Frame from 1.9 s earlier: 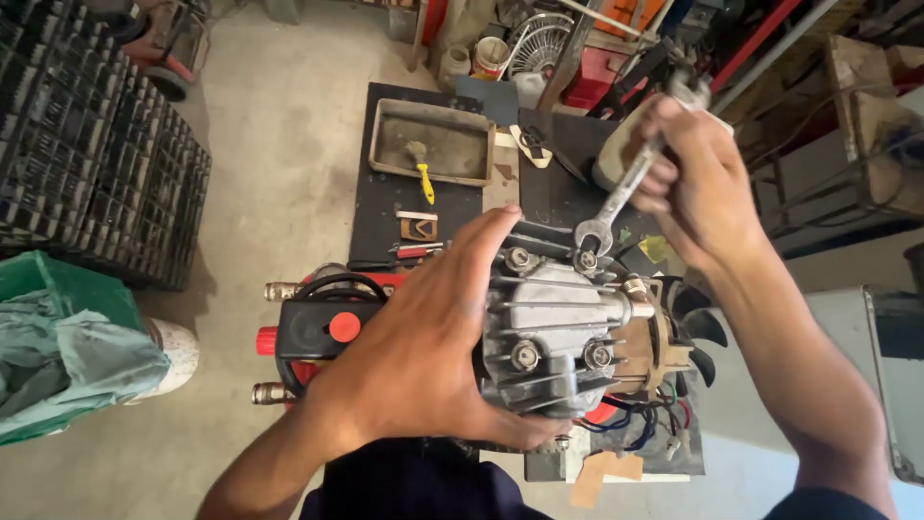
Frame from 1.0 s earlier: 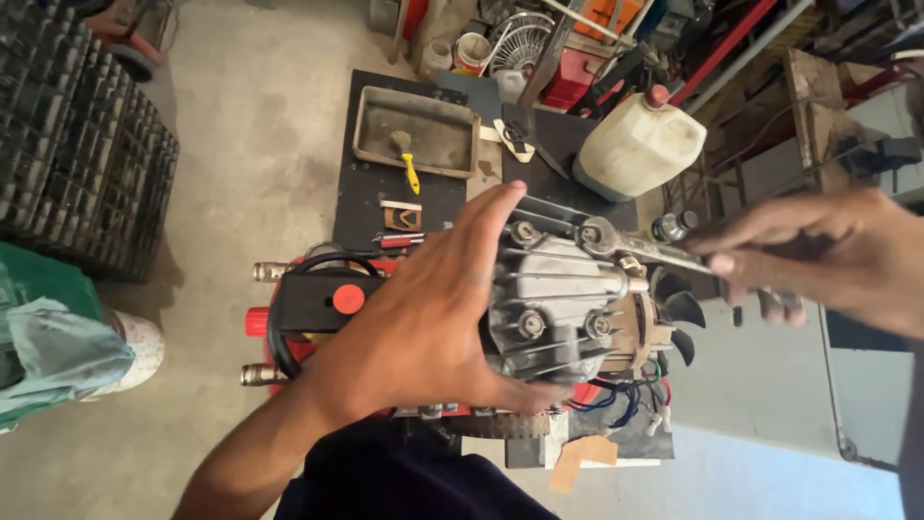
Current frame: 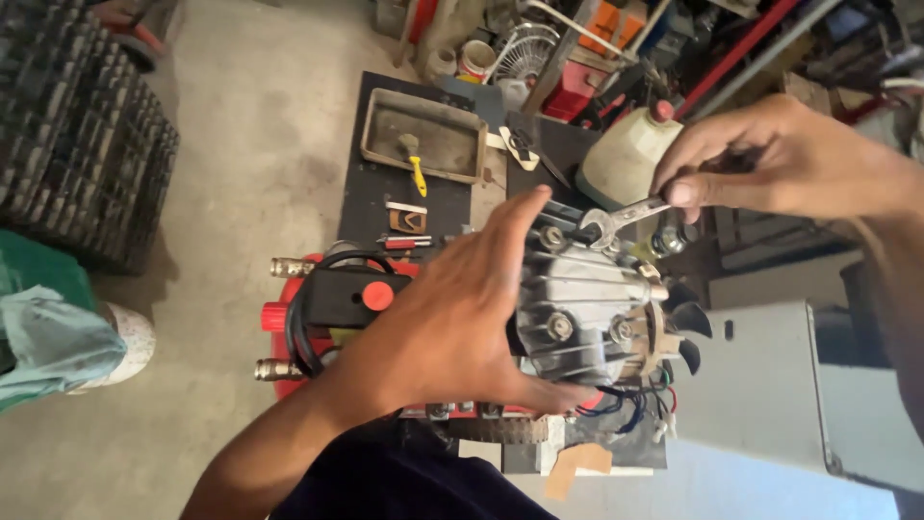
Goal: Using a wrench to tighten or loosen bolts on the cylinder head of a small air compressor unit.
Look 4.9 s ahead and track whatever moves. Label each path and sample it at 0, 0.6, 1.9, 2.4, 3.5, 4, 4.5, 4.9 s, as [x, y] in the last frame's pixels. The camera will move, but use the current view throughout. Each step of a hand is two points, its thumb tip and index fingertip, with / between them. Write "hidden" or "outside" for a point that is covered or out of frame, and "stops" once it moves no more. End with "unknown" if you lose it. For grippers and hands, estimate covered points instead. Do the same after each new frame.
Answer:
steel open-end wrench: [657, 204] [585, 166] [692, 197] [642, 170] [705, 275] [661, 269] [722, 400] [750, 400]
small red air compressor: [498, 321] [486, 319] [516, 314] [525, 314] [525, 327] stops
left hand: [592, 418]/[542, 188] [588, 405]/[538, 189] [607, 407]/[559, 184] [606, 403]/[566, 190] [600, 417]/[560, 189] stops
right hand: [678, 206]/[658, 200] [588, 154]/[576, 157] [693, 197]/[682, 194] [632, 180]/[631, 172] [697, 288]/[683, 290] [659, 270]/[657, 247] [668, 372]/[714, 397] [707, 352]/[726, 418]

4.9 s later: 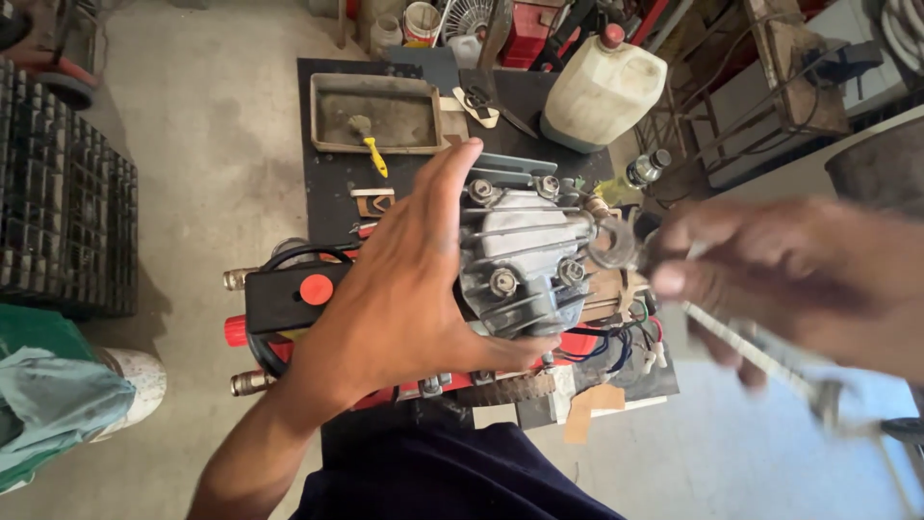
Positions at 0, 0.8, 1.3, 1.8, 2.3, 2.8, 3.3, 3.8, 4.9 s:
steel open-end wrench: [707, 321] [608, 215] [669, 309] [702, 235] [606, 225] [605, 246] [627, 261] [607, 225] [632, 240]
small red air compressor: [462, 296] [458, 288] [457, 289] [461, 299] [474, 301] [483, 296] stops
left hand: [554, 365]/[472, 142] [557, 362]/[471, 140] [560, 355]/[472, 136] [558, 366]/[474, 144] [560, 366]/[482, 149] [564, 363]/[489, 151] [569, 359]/[491, 145] stops
right hand: [659, 281]/[689, 343] [617, 223]/[610, 213] [630, 295]/[671, 318] [644, 251]/[643, 265] [613, 207]/[605, 211] [660, 205]/[615, 221] [643, 233]/[640, 226] [632, 189]/[608, 233] [661, 219]/[636, 220]

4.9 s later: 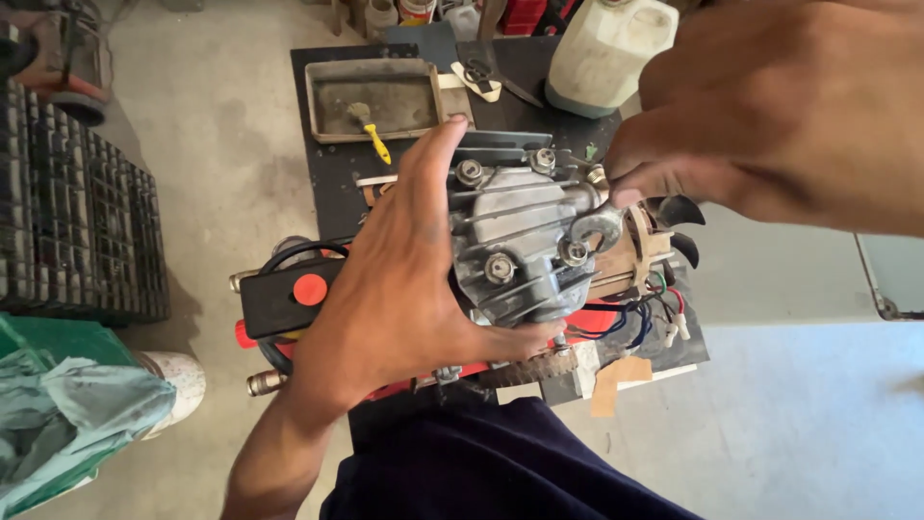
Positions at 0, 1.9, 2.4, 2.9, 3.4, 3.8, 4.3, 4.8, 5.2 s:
steel open-end wrench: [614, 211] hidden hidden hidden [502, 114] outside outside [553, 212] [587, 184]
small red air compressor: [462, 280] [451, 280] [454, 288] [443, 287] [449, 291] [469, 287] [463, 294] [451, 297] [439, 294]
left hand: [562, 342]/[456, 118] [548, 340]/[449, 118] [551, 327]/[452, 117] [552, 336]/[428, 109] [552, 347]/[419, 111] stops

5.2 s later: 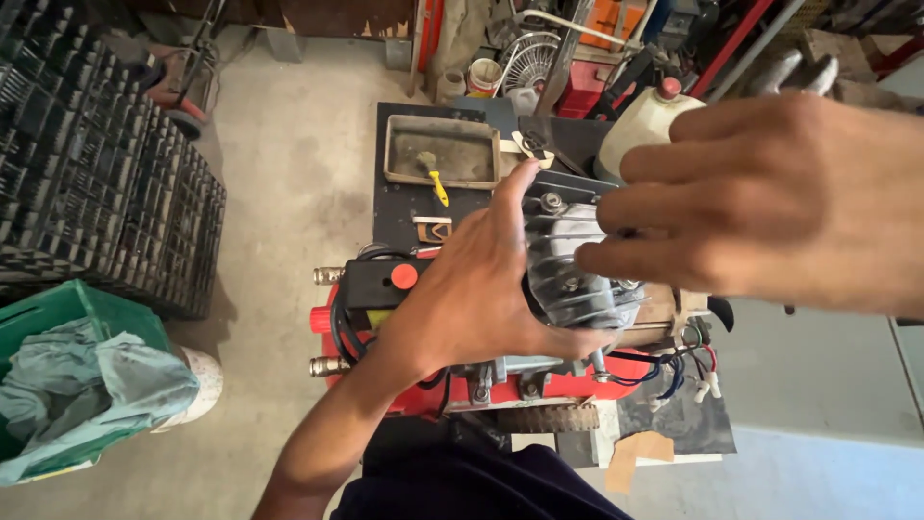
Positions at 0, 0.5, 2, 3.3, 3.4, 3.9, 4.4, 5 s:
steel open-end wrench: [664, 217] [700, 196] [693, 97] hidden hidden hidden [698, 140] [622, 134]
small red air compressor: [525, 293] [529, 296] [530, 295] [535, 296] [531, 296] [535, 298] [543, 284] [548, 262]
right hand: [638, 216]/[618, 252] [637, 194]/[665, 243] [611, 253]/[654, 241] [663, 247]/[665, 252] [649, 256]/[674, 271] [673, 272]/[652, 285] [688, 170]/[651, 162] [622, 128]/[607, 156]

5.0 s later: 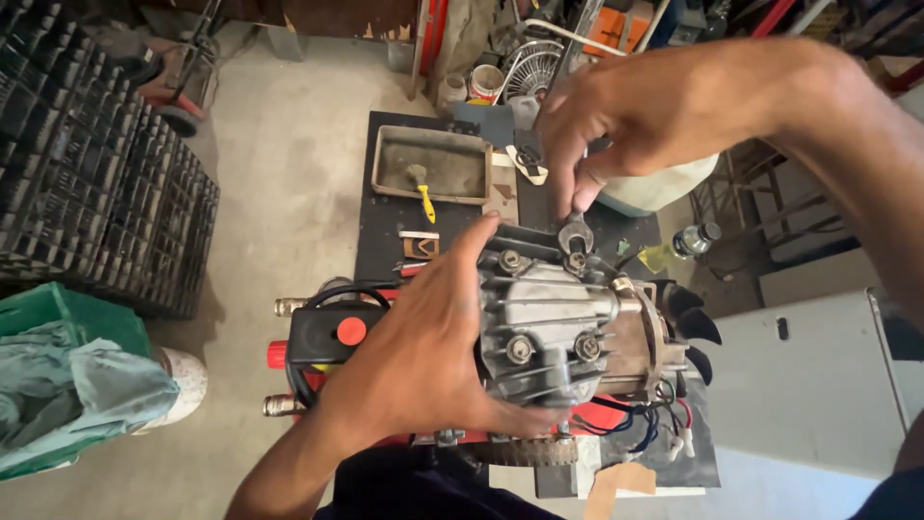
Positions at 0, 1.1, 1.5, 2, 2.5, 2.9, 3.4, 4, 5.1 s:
steel open-end wrench: [580, 202] [627, 197] [645, 200] [704, 212] [689, 172] [679, 171] [600, 235] [599, 234] [647, 266]
right hand: [580, 197]/[565, 223] [634, 205]/[595, 212] [643, 228]/[610, 231] [645, 241]/[641, 251] [668, 228]/[573, 219] [653, 225]/[598, 253] [616, 252]/[594, 241] [605, 269]/[596, 247] [608, 279]/[596, 243]

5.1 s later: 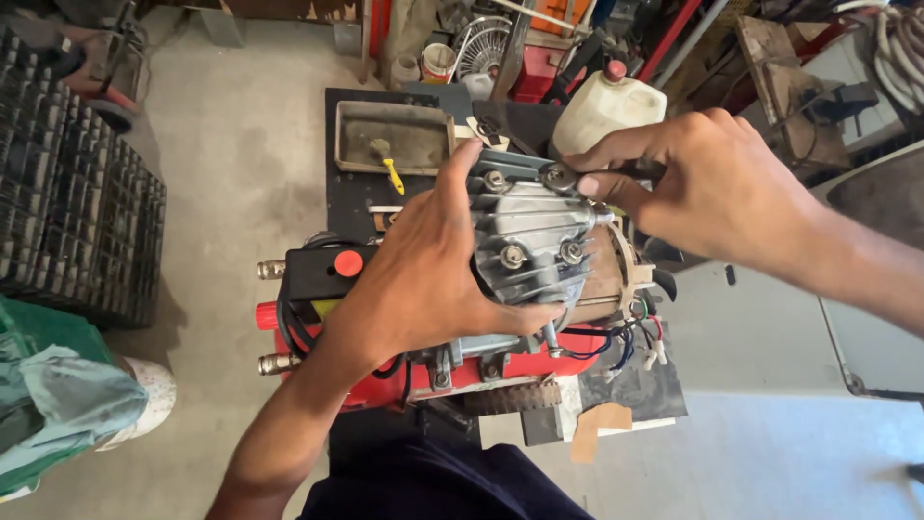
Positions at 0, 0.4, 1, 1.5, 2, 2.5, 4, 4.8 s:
steel open-end wrench: [621, 172] [620, 163] [684, 88] [693, 149] [676, 132] [650, 174] [620, 214] [639, 266]
left hand: [557, 321]/[472, 134] [556, 320]/[481, 137] [560, 323]/[482, 134] [609, 299]/[569, 176] [605, 290]/[571, 165] [511, 205]/[489, 188] [553, 300]/[476, 130] [562, 307]/[479, 131]
right hand: [588, 187]/[574, 159] [592, 188]/[575, 166] [650, 112]/[649, 81] [658, 167]/[653, 148] [646, 151]/[634, 118] [648, 192]/[621, 173] [625, 242]/[608, 236] [618, 277]/[601, 249]

